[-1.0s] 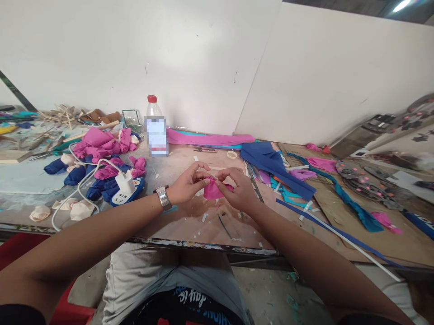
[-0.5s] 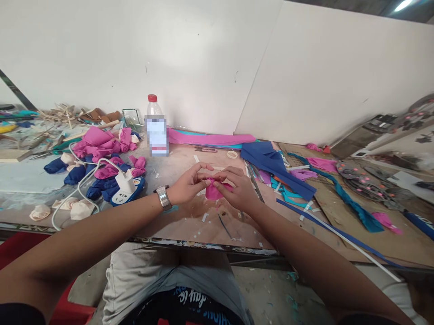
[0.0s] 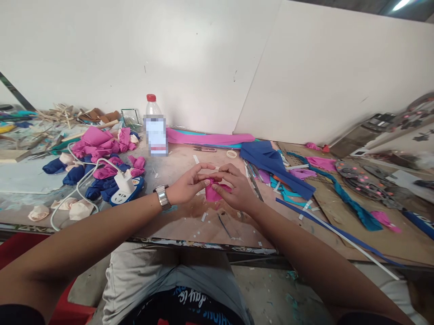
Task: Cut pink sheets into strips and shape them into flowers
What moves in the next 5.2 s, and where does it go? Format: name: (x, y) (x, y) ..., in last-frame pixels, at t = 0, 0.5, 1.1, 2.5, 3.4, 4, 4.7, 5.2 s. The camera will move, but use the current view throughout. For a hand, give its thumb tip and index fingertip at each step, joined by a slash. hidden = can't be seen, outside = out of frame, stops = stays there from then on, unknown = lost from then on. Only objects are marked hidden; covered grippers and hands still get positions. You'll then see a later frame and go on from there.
pink fabric flower: (214, 190) (215, 190) (211, 188) (211, 187) (211, 183) (209, 181) stops
left hand: (212, 181)/(216, 169) (215, 185)/(218, 171) (214, 180)/(210, 179) (211, 179)/(212, 179) (213, 183)/(220, 166) (213, 183)/(220, 162) (212, 179)/(215, 173) (212, 178)/(215, 174)
right hand: (213, 184)/(208, 176) (215, 182)/(210, 179) (215, 182)/(213, 176) (214, 182)/(217, 184) (214, 180)/(217, 178) (213, 181)/(211, 178) (216, 179)/(218, 179) (217, 177)/(216, 178)

